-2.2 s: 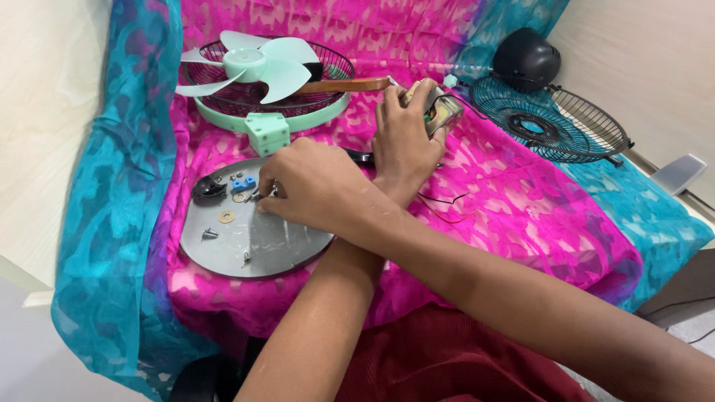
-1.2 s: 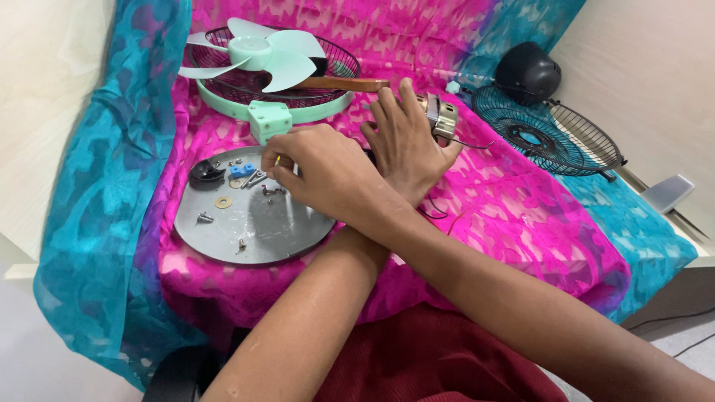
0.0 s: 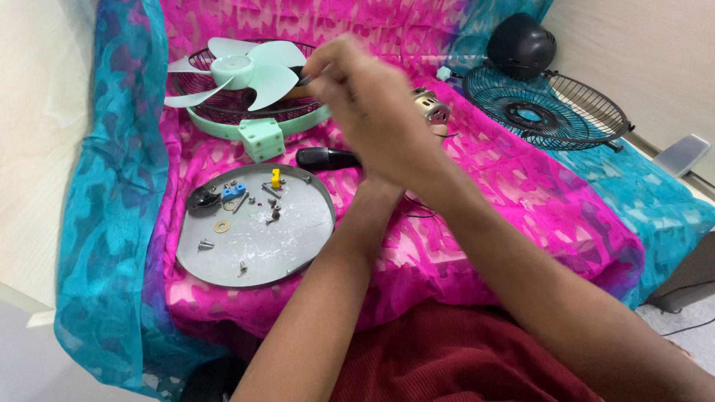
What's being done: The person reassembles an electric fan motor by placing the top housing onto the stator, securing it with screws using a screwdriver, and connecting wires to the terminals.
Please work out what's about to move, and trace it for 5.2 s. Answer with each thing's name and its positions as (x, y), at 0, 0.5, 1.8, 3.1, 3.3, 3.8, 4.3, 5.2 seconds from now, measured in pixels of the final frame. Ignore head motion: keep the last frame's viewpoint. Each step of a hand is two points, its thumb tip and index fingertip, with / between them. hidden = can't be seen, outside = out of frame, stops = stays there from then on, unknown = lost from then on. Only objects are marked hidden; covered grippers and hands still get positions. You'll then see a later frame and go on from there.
long steel screw: (304, 80) (421, 86) hidden hidden hidden hidden hidden hidden
left hand: (439, 117)/(390, 77) (441, 124)/(414, 87) (441, 127)/(411, 85) (435, 136)/(413, 88) (436, 135)/(414, 86) (447, 140)/(418, 92) (446, 127)/(408, 80) (437, 134)/(412, 89)
right hand: (322, 86)/(321, 71) (428, 84)/(422, 76) (423, 82)/(421, 89) (427, 118)/(421, 118) (417, 120)/(411, 120) (391, 108)/(382, 108) (323, 153)/(303, 144) (276, 195)/(254, 192)

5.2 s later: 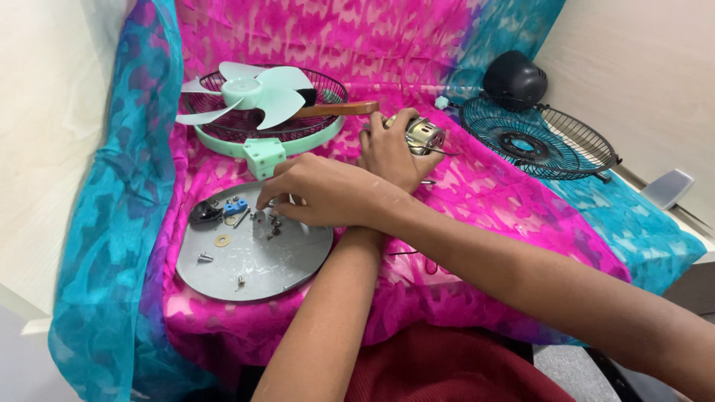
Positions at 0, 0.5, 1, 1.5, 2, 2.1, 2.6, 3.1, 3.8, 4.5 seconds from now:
small metal nut: (287, 201) (287, 201) (287, 201) (281, 201) (358, 166) (372, 159) (443, 127) (446, 133) stops
left hand: (438, 159)/(415, 116) (439, 156)/(414, 112) (439, 160)/(415, 114) (436, 153)/(414, 114) (437, 149)/(413, 108) (439, 155)/(419, 118) (451, 153)/(424, 119) stops
right hand: (282, 213)/(260, 208) (289, 216)/(262, 213) (313, 173)/(299, 160) (292, 199)/(286, 192) (389, 101)/(391, 90) (440, 90)/(444, 90) (447, 126)/(446, 128) (453, 135)/(447, 130) (452, 133)/(453, 123) (457, 139)/(453, 131)

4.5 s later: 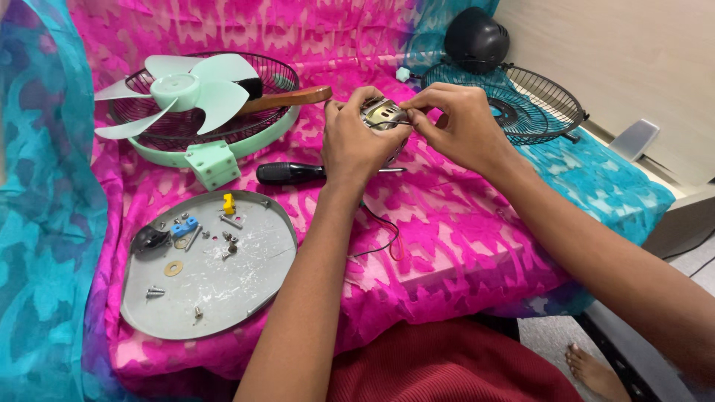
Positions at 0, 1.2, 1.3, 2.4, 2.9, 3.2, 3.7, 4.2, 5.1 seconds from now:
black-handled screwdriver: (299, 173) (299, 173) (299, 173) (299, 173) (299, 173) (299, 173) (299, 173) (299, 173) (262, 155)
left hand: (405, 128)/(376, 97) (402, 123)/(378, 91) (402, 123)/(377, 91) (403, 124)/(377, 93) (403, 124)/(376, 92) (402, 124)/(376, 92) (402, 122)/(375, 90) (402, 140)/(355, 77) (399, 152)/(353, 94)
right hand: (413, 114)/(408, 105) (457, 99)/(435, 87) (457, 105)/(430, 84) (436, 123)/(419, 92) (427, 127)/(416, 109) (431, 121)/(415, 99) (430, 112)/(426, 105) (423, 81)/(401, 77) (275, 175)/(233, 146)

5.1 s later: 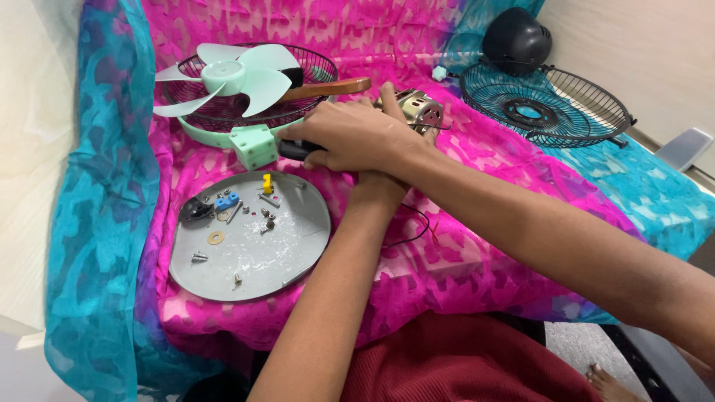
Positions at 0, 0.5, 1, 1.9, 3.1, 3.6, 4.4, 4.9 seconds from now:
metal fan motor: (419, 113) (414, 118) (408, 124) (437, 136) (436, 131) (445, 125) stops
black-handled screwdriver: (302, 148) (279, 12) (504, 27) (579, 103) (567, 115) (567, 115) (537, 122) (577, 107)
left hand: (432, 151)/(390, 94) (430, 137)/(404, 93) (415, 140)/(383, 86) (417, 153)/(440, 110) (429, 144)/(440, 87) (461, 143)/(443, 96) (458, 146)/(436, 92) (467, 156)/(412, 92)
right hand: (313, 166)/(277, 138) (290, 36)/outside outside (639, 91)/(680, 79) (623, 93)/(654, 86) (621, 97)/(654, 90) (584, 107)/(608, 108) (638, 97)/(672, 89)

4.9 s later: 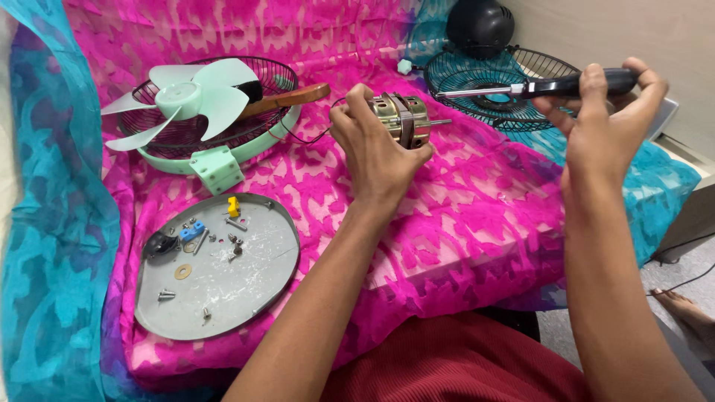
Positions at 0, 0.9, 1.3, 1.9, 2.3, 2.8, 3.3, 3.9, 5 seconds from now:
metal fan motor: (400, 121) (387, 108) (387, 110) (372, 116) (370, 128) (370, 128) (370, 128) (384, 118) (385, 112)
black-handled screwdriver: (536, 87) (508, 108) (490, 117) (444, 135) (442, 156) (442, 156) (442, 156) hidden hidden
long steel screw: (236, 223) (236, 223) (236, 223) (236, 223) (236, 223) hidden hidden (400, 117) (393, 114)
left hand: (430, 149)/(365, 88) (417, 109)/(368, 93) (415, 114)/(374, 99) (399, 160)/(373, 132) (340, 157)/(319, 144) (374, 183)/(360, 172) (388, 167)/(347, 124) (391, 129)/(366, 118) (389, 123)/(371, 117)
right hand: (594, 73)/(628, 61) (532, 98)/(546, 93) (487, 129)/(498, 112) (441, 142)/(449, 113) (279, 167)/(252, 160) (220, 222)/(204, 215) (263, 154)/(240, 120) (411, 117)/(411, 110) (403, 118)/(405, 111)

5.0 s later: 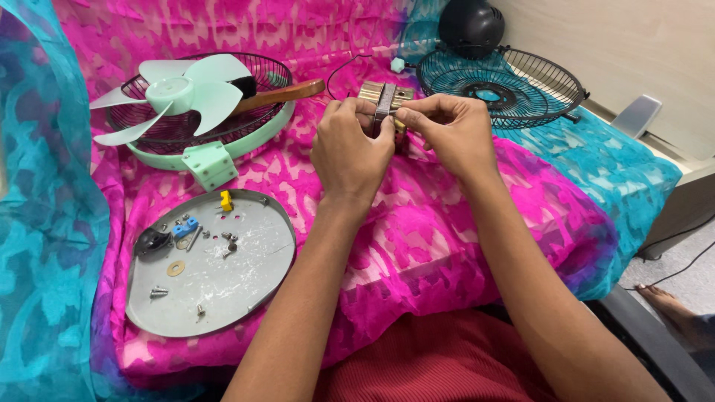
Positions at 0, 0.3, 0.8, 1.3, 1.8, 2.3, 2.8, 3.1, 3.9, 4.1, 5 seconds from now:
long steel screw: (391, 113) (392, 114) (390, 113) (391, 113) (393, 113) (393, 113) (402, 108) (407, 101) (413, 102) (411, 103) (417, 105)
left hand: (388, 120)/(371, 114) (387, 122)/(371, 115) (387, 121)/(371, 111) (387, 124)/(372, 113) (389, 122)/(373, 111) (388, 120)/(371, 112) (398, 125)/(384, 107) (414, 139)/(409, 106) (414, 143)/(405, 108) (414, 147)/(405, 103) (413, 149)/(401, 105)
right hand: (402, 116)/(404, 109) (401, 121)/(407, 110) (395, 118)/(402, 103) (400, 114)/(403, 103) (404, 111)/(405, 102) (407, 110)/(406, 101) (413, 106)/(411, 96) (418, 103)/(420, 95) (409, 107)/(420, 92) (409, 106)/(418, 90) (426, 104)/(427, 80)

